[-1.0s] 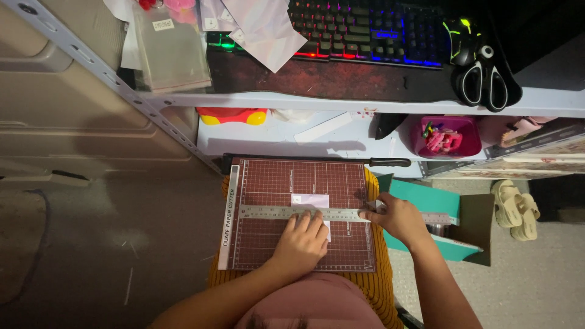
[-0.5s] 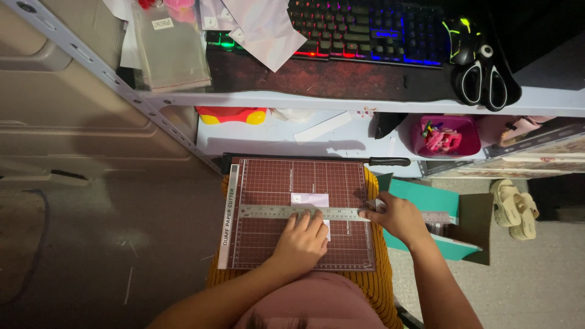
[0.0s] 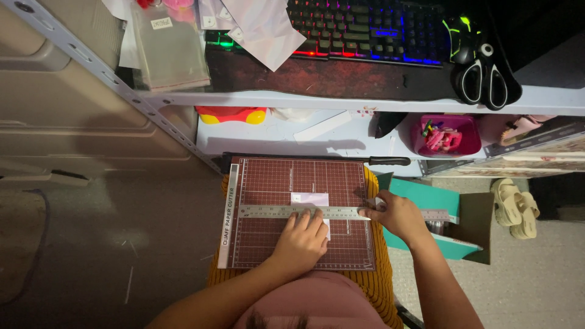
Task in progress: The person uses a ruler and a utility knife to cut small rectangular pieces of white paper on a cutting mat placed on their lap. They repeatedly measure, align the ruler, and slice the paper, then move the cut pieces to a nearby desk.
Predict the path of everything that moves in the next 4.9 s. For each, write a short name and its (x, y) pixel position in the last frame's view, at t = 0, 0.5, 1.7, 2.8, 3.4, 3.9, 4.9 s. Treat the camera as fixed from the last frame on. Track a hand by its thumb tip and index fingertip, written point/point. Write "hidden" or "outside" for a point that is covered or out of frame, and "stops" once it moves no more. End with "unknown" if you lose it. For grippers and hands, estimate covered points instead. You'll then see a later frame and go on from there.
yellow utility knife: (384, 207) (384, 208) (327, 203) (346, 204) (350, 209) (355, 209) (354, 215)
left hand: (326, 236)/(320, 228) (326, 236)/(320, 228) (322, 235)/(319, 233) (323, 236)/(319, 226) (328, 226)/(325, 213) (399, 99)/(418, 80) (386, 80)/(397, 78)
right hand: (360, 214)/(380, 208) (361, 214)/(378, 205) (315, 206)/(315, 203) (339, 206)/(347, 209) (350, 187)/(352, 189) (355, 186)/(359, 188) (354, 190)/(357, 193)

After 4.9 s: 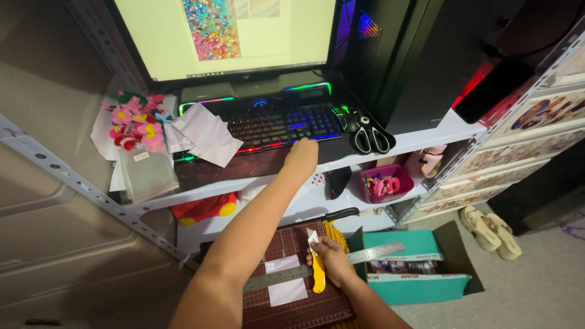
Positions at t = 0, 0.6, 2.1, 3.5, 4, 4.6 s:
yellow utility knife: (317, 264) (319, 263) (316, 262) (319, 266) (322, 256) (316, 147)
left hand: (304, 154)/(313, 152) (307, 167)/(309, 164) (302, 222)/(301, 220) (307, 232)/(306, 228) (294, 280)/(280, 255) (285, 280)/(271, 253)
right hand: (311, 243)/(314, 244) (313, 243)/(316, 245) (310, 242)/(307, 245) (310, 241)/(310, 246) (313, 232)/(312, 233) (305, 162)/(298, 150)

